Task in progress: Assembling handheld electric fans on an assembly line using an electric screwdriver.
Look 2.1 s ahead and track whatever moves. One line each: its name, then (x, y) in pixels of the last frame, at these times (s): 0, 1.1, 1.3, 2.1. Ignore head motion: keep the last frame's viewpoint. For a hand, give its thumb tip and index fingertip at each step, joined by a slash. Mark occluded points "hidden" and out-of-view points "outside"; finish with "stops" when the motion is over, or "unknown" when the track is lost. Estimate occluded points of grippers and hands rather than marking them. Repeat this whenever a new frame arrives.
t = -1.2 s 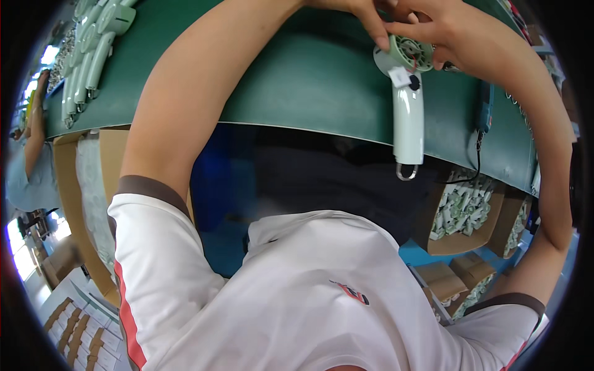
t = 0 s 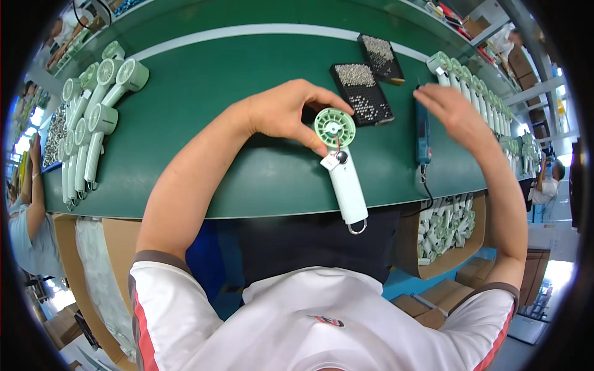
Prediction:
teal corded electric screwdriver: (423, 130) (456, 53) (448, 57) (438, 52)
right hand: (437, 109)/(418, 91) (441, 32)/(423, 31) (429, 39)/(412, 37) (416, 38)/(408, 42)

